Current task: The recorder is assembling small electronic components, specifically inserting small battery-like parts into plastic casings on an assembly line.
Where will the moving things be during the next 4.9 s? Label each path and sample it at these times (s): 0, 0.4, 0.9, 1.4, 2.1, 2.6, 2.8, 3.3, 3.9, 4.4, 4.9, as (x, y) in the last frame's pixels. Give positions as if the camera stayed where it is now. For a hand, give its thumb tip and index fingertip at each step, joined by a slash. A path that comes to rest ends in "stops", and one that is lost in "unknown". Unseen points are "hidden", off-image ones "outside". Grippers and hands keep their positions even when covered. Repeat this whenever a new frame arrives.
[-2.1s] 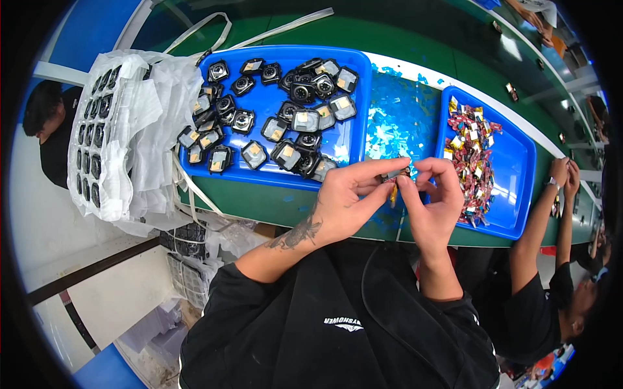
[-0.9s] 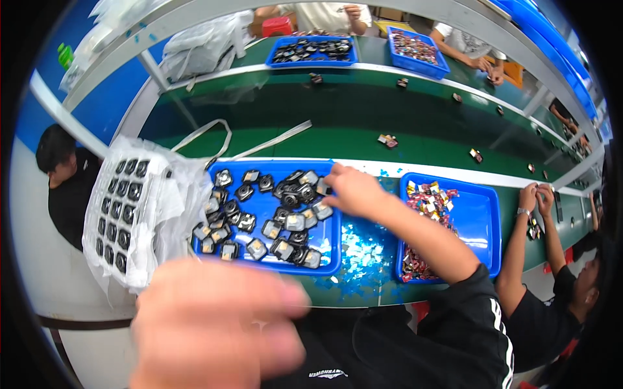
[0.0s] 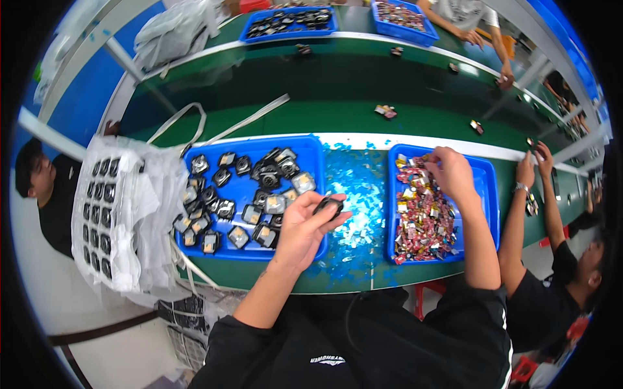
black plastic casing: (328, 207) (340, 202) (334, 206) (317, 214) (317, 226) (309, 210) (312, 217) (319, 222) (308, 220) (323, 233) (315, 234)
red circuit board with battery: (428, 163) (427, 183) (354, 214) (337, 218) (337, 226) (316, 225) (321, 228) (325, 232) (326, 237) (329, 251) (320, 246)
left hand: (330, 204)/(329, 197) (349, 204)/(350, 182) (369, 219)/(367, 211) (358, 221)/(358, 213) (348, 219)/(355, 200) (343, 222)/(338, 186) (349, 227)/(348, 192) (351, 234)/(352, 199) (344, 228)/(353, 205) (349, 237)/(355, 229) (348, 243)/(354, 216)
right hand: (431, 164)/(436, 160) (429, 179)/(436, 176) (374, 204)/(377, 201) (366, 206)/(370, 201) (368, 217)/(366, 206) (358, 217)/(356, 208) (358, 219)/(358, 211) (354, 221)/(360, 217) (369, 231)/(371, 220) (365, 240)/(371, 230) (361, 236)/(367, 219)

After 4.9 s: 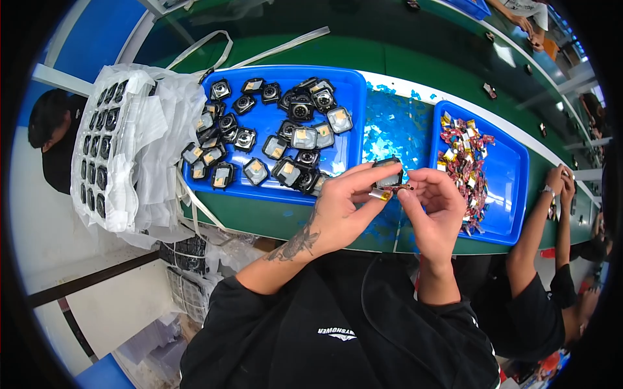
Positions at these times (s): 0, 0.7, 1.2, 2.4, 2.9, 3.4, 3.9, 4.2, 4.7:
black plastic casing: (387, 173) (382, 164) (420, 63) (461, 68) stops
black plastic casing: (340, 120) (340, 120) (336, 130) (372, 151) (380, 137) (400, 142) (385, 144) (376, 146) (387, 153)
red circuit board with battery: (389, 192) (379, 178) (415, 59) (457, 63) stops
red circuit board with battery: hidden hidden hidden (455, 128) (475, 143) (423, 156) (407, 156) (399, 159) (398, 176)
left hand: (385, 196)/(397, 167) (374, 183)/(380, 144) (334, 130)/(333, 116) (375, 162)/(375, 132) (399, 165)/(406, 137) (415, 173)/(416, 164) (401, 167)/(400, 159) (394, 166)/(395, 165) (378, 168)/(383, 127)
right hand: (399, 192)/(409, 174) (393, 174)/(404, 143) (422, 68)/(431, 60) (457, 141)/(460, 136) (478, 148)/(484, 143) (429, 157)/(436, 153) (411, 154)/(418, 150) (416, 166)/(415, 145) (405, 169)/(403, 157)

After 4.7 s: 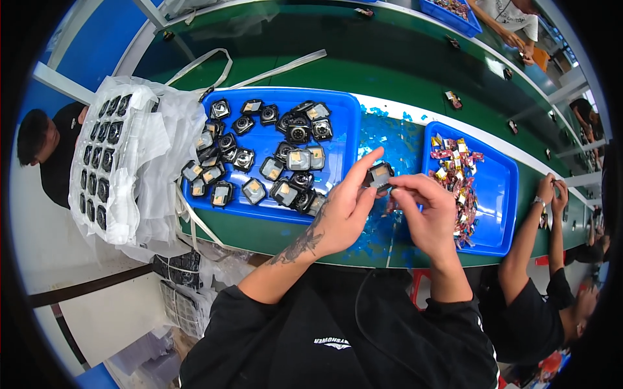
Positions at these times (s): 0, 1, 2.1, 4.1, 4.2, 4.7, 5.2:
black plastic casing: (380, 176) (366, 180) (371, 199) (400, 84) (405, 83) (430, 83) (430, 83)
black plastic casing: (299, 159) (299, 159) (299, 159) (295, 155) (296, 155) (338, 166) (359, 162)
red circuit board with battery: (390, 197) (365, 203) (385, 223) (403, 94) (408, 92) (435, 87) (435, 87)
left hand: (372, 190)/(377, 152) (369, 198)/(379, 168) (369, 216)/(375, 208) (302, 164)/(299, 141) (303, 163)/(300, 144) (328, 159)/(335, 153) (367, 175)/(368, 150)
right hand: (397, 191)/(395, 179) (382, 190)/(386, 187) (397, 214)/(399, 210) (401, 88)/(407, 76) (401, 89)/(407, 77) (441, 132)/(444, 129) (459, 146)/(459, 147)

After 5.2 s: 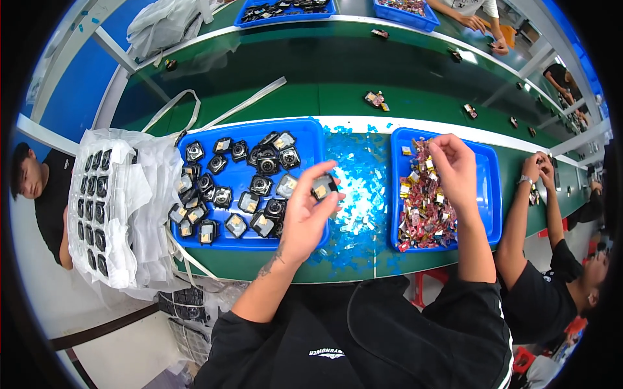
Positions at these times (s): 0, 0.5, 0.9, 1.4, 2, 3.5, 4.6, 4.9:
black plastic casing: (324, 187) (364, 196) (348, 187) (353, 207) (327, 197) (352, 202) (357, 201) (357, 204)
red circuit board with battery: (427, 153) (389, 189) (374, 202) (373, 215) (353, 206) (361, 211) (359, 215) (359, 219)
left hand: (338, 195)/(336, 171) (376, 209)/(391, 197) (373, 213)/(369, 204) (363, 219)/(362, 211) (353, 212)/(349, 207) (354, 220)/(347, 186) (352, 220)/(355, 191) (351, 221)/(355, 192)
right hand: (429, 148)/(429, 149) (396, 179)/(392, 182) (379, 201)/(377, 196) (371, 204)/(374, 213) (370, 201)/(369, 189) (364, 211)/(360, 201) (362, 215)/(364, 211) (361, 217)/(365, 214)

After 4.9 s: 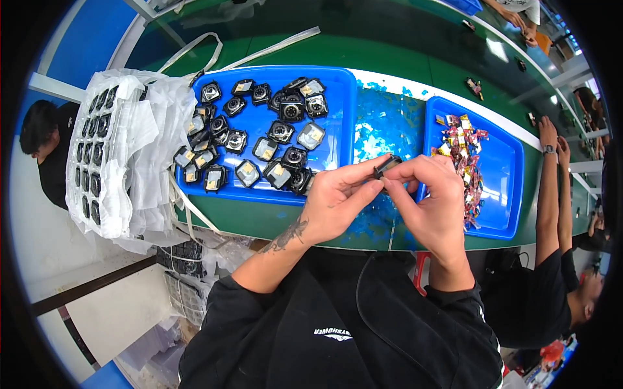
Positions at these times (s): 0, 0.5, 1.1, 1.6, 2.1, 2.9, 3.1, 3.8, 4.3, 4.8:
black plastic casing: (387, 167) (385, 175) (385, 158) (382, 178) (369, 185) (368, 175) (367, 160) (428, 54) stops
black plastic casing: (311, 135) (311, 135) (311, 135) (311, 135) (311, 135) (311, 135) (311, 135) (332, 150) (353, 148) (353, 155)
red circuit board with battery: (386, 186) (391, 190) (398, 196) (384, 206) (370, 192) (362, 178) (359, 166) (422, 50) stops
left hand: (378, 187)/(385, 154) (374, 188)/(383, 160) (376, 193)/(393, 168) (376, 208)/(384, 192) (373, 204)/(373, 190) (369, 188)/(363, 141) (356, 174)/(348, 130) (335, 148)/(334, 138) (362, 155)/(370, 133) (365, 163)/(372, 151)
right hand: (389, 183)/(396, 180) (386, 185)/(409, 183) (405, 196)/(408, 178) (406, 199)/(401, 200) (388, 195)/(392, 182) (381, 182)/(393, 153) (388, 158)/(391, 126) (437, 95)/(439, 91) (453, 118)/(454, 114) (445, 136)/(450, 128)

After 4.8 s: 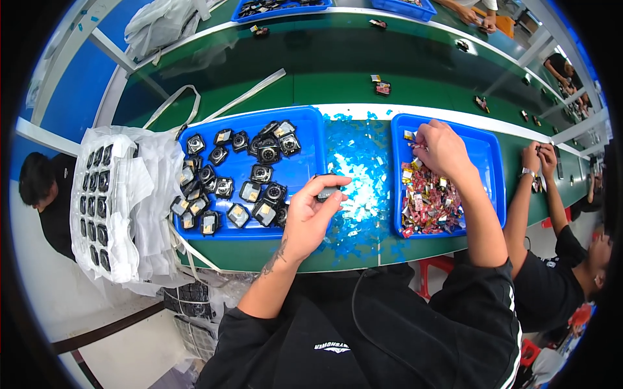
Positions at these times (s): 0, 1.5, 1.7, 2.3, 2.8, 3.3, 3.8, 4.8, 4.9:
black plastic casing: (327, 189) (345, 182) (344, 179) (346, 187) (342, 188) (343, 190) (344, 179) (357, 189) (358, 189)
red circuit board with battery: (417, 144) (383, 200) (376, 199) (373, 193) (368, 193) (366, 196) (361, 208) (359, 215) (360, 217)
left hand: (340, 194)/(346, 181) (373, 205)/(377, 187) (369, 197)/(369, 190) (368, 204)/(369, 198) (363, 203)/(363, 194) (362, 202)/(366, 199) (347, 194)/(335, 154) (353, 208)/(357, 178) (353, 209)/(358, 179)
right hand: (420, 150)/(424, 142) (371, 211)/(368, 200) (367, 209)/(367, 198) (377, 198)/(375, 190) (376, 192)/(379, 189) (373, 193)/(366, 178) (365, 194)/(358, 182) (359, 196)/(366, 193) (362, 195)/(371, 190)

